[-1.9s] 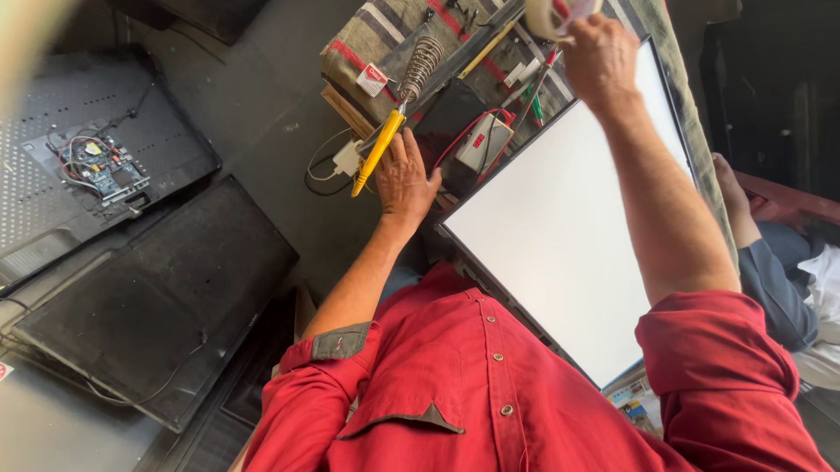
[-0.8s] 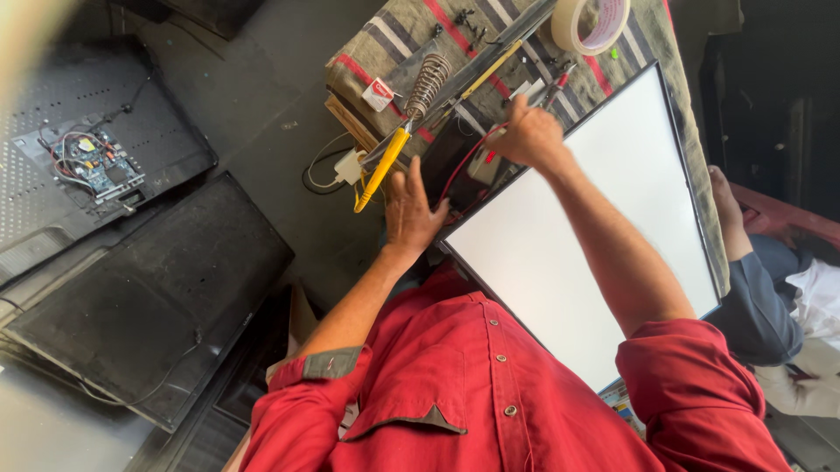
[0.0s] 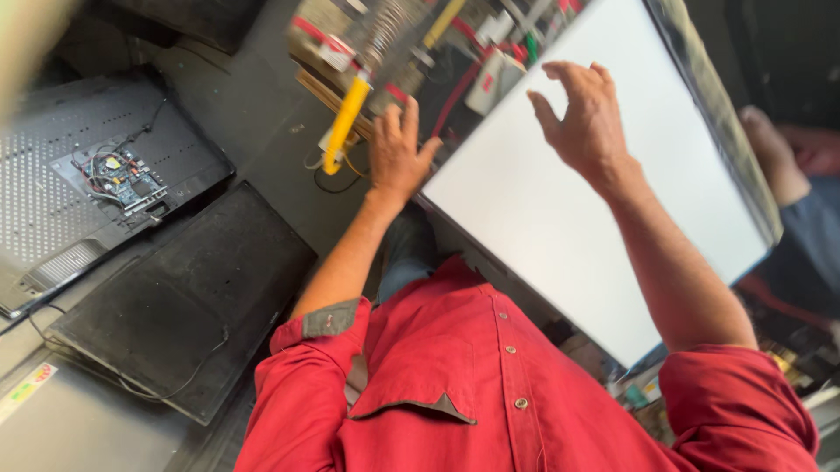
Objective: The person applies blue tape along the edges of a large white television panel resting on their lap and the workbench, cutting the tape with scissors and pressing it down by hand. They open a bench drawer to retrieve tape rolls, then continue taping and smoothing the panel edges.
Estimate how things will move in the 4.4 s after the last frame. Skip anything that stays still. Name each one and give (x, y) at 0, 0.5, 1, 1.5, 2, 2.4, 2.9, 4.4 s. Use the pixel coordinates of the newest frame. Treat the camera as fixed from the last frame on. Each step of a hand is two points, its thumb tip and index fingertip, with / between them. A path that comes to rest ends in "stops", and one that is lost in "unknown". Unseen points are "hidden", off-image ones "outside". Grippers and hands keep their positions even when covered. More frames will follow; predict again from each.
wooden drawer with red front: hidden hidden hidden hidden (508, 254) (500, 256) (495, 267) (494, 270)
left hand: (441, 140)/(412, 93) (386, 205)/(380, 190) (496, 284)/(497, 263) (468, 258)/(476, 243) (501, 269)/(502, 253) (481, 283)/(485, 266) (472, 295)/(477, 278) (495, 257)/(507, 243)
right hand: (532, 96)/(544, 69) (637, 316)/(638, 316) (522, 341)/(526, 332) (516, 299)/(529, 290) (524, 290)/(536, 288) (506, 303)/(517, 301) (504, 321)/(511, 318) (529, 333)/(528, 330)

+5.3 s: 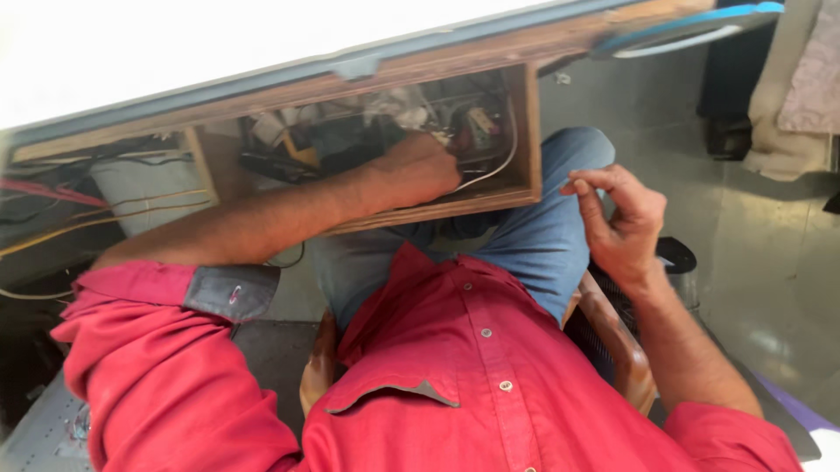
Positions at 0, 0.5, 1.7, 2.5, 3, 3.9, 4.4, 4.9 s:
wooden drawer with red front: (370, 151) (370, 151) (370, 151) (367, 144) (368, 116) stops
black tape roll with blue liner: (685, 31) (685, 31) (685, 31) (685, 31) (669, 42) (661, 88) (678, 91) (679, 96)
small razor blade: hidden hidden (592, 163) (750, 64) outside outside hidden hidden
left hand: (438, 184)/(434, 184) (434, 180)/(428, 180) (580, 158)/(586, 151) (411, 206)/(398, 202) (452, 132)/(441, 134) (713, 64)/outside (733, 89)/(707, 8) (727, 111)/(706, 32)
right hand: (577, 180)/(575, 175) (581, 204)/(579, 196) (602, 180)/(606, 147) (746, 78)/(782, 33) outside outside unknown

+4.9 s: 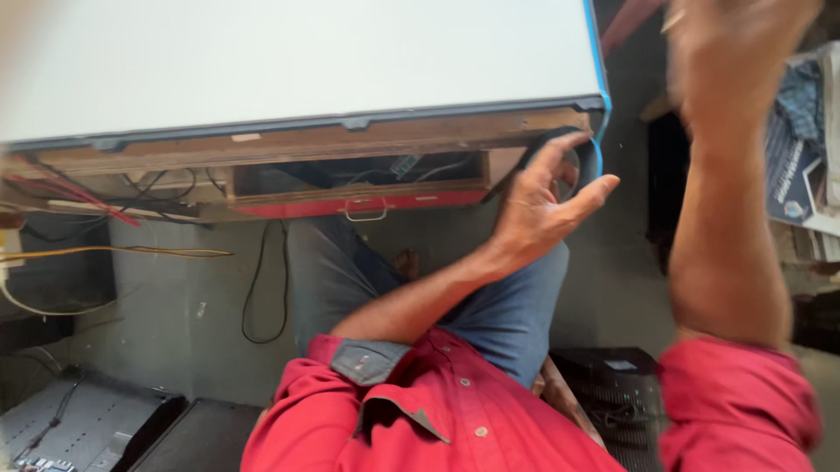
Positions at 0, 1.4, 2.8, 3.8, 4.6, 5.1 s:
black tape roll with blue liner: (564, 164) (554, 152) (558, 172) (563, 173) (560, 174) (541, 166)
small razor blade: hidden (637, 128) (596, 146) (583, 151) (578, 155) (590, 172)
left hand: (607, 183)/(587, 135) (559, 204)/(546, 166) (574, 160)/(575, 150) (581, 166)/(576, 150) (572, 171)/(567, 157) (554, 159)/(548, 155)
right hand: outside/(696, 22) (646, 137)/(651, 132) (603, 152)/(606, 144) (589, 158)/(594, 151) (584, 159)/(589, 152) (595, 178)/(597, 170)

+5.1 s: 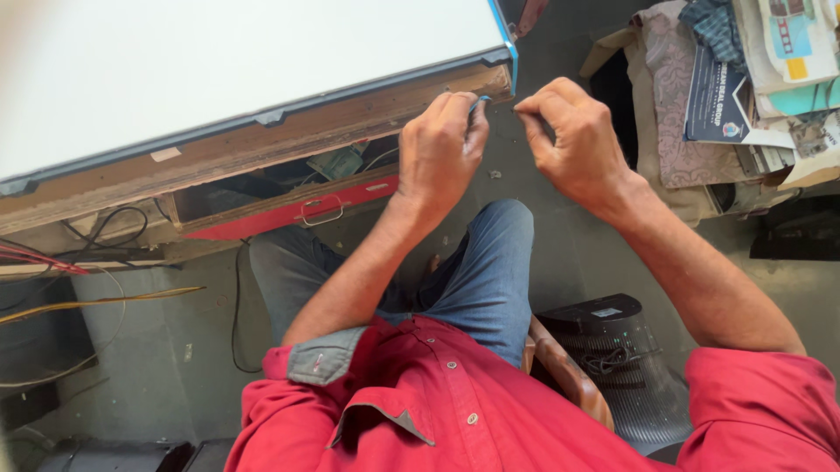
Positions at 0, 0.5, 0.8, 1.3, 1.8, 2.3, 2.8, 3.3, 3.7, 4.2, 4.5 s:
wooden drawer with red front: (307, 187) (307, 187) (307, 187) (310, 189) (312, 192) (311, 192) (313, 193) (314, 218) (317, 241) stops
black tape roll with blue liner: (472, 118) (414, 149) (374, 124) (304, 80) stops
small razor blade: (517, 110) (489, 186) (450, 218) (412, 176) hidden hidden hidden hidden hidden hidden hidden
flat black pouch: hidden hidden hidden hidden hidden hidden hidden (292, 218) (292, 218) (313, 262) (338, 252)
left hand: (481, 106)/(474, 103) (385, 148)/(382, 119) (322, 53)/(335, 2) (316, 200)/(296, 180) (281, 215)/(270, 200) (281, 217)/(270, 200) (279, 219)/(270, 202) (287, 278)/(282, 258) (299, 321)/(293, 314) (273, 261)/(280, 245) (296, 267)/(300, 253)
right hand: (524, 116)/(522, 106) (497, 182)/(488, 174) (455, 213)/(444, 207) (413, 173)/(405, 167) (397, 170)/(394, 167) (376, 171)/(384, 166) (375, 174)/(385, 170) (388, 231)/(401, 231) (341, 247)/(344, 239) (319, 250)/(289, 252) (384, 245)/(362, 247)

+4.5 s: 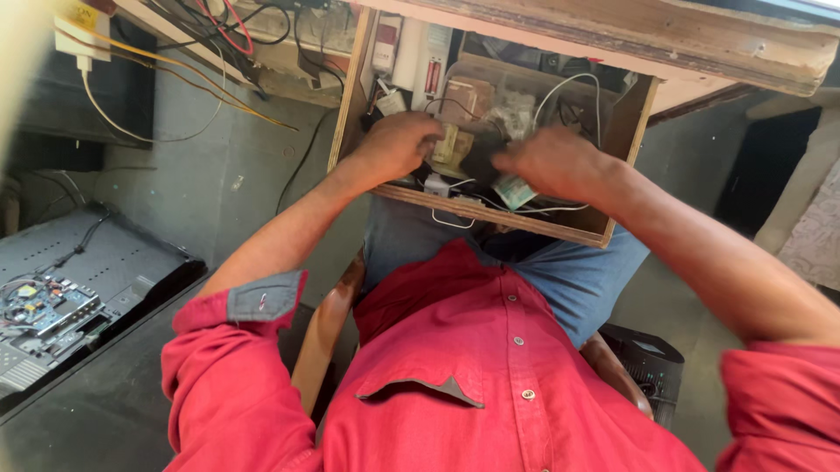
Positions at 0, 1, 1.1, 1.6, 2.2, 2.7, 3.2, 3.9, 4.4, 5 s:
folded yellow banknotes: (446, 142) (404, 97) (392, 99) (416, 108) (595, 110) (604, 130) (553, 129) (568, 157) (559, 143) (560, 125)
folded orange banknote: (465, 101) (465, 101) (465, 101) hidden hidden hidden hidden hidden (468, 92) (479, 92)
flat black pouch: (484, 155) (508, 173) stops
left hand: (430, 149)/(442, 137) (408, 96)/(400, 100) (389, 91)/(393, 103) (401, 99)/(412, 92) (482, 102)/(481, 99) (480, 100)/(491, 92) (538, 104)/(520, 115) (484, 94)/(487, 96) (478, 77)/(469, 77) (476, 60)/(473, 72)
right hand: (528, 171)/(503, 163) (482, 145)/(486, 142) (479, 143)/(473, 140) (467, 104)/(471, 83) (607, 113)/(607, 108) (615, 131)/(616, 130) (563, 116)/(559, 111) (574, 152)/(588, 141) (562, 146)/(558, 134) (563, 120)/(563, 115)

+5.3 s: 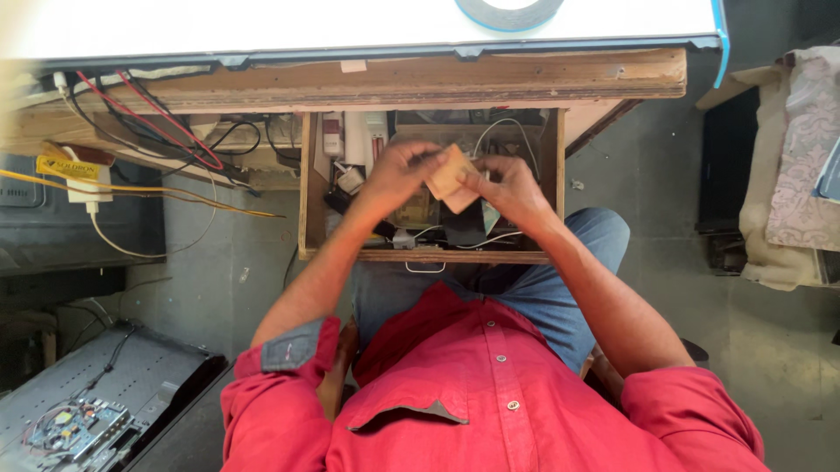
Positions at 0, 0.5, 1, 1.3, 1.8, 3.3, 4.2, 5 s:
wooden drawer with red front: (430, 186) (425, 192) (418, 194) (418, 173) (426, 150) (443, 129) stops
black tape roll with blue liner: (508, 7) (508, 7) (508, 7) (508, 7) (508, 7) (508, 7) outside outside
folded yellow banknotes: (458, 186) outside outside outside outside hidden hidden hidden
left hand: (444, 154)/(447, 148) (416, 268)/(411, 261) (407, 265)/(401, 253) (407, 216)/(404, 206) (418, 160)/(417, 147) (455, 106)/(449, 102) (516, 12)/outside (413, 77)/(394, 15)
right hand: (470, 174)/(470, 170) outside outside outside outside unknown

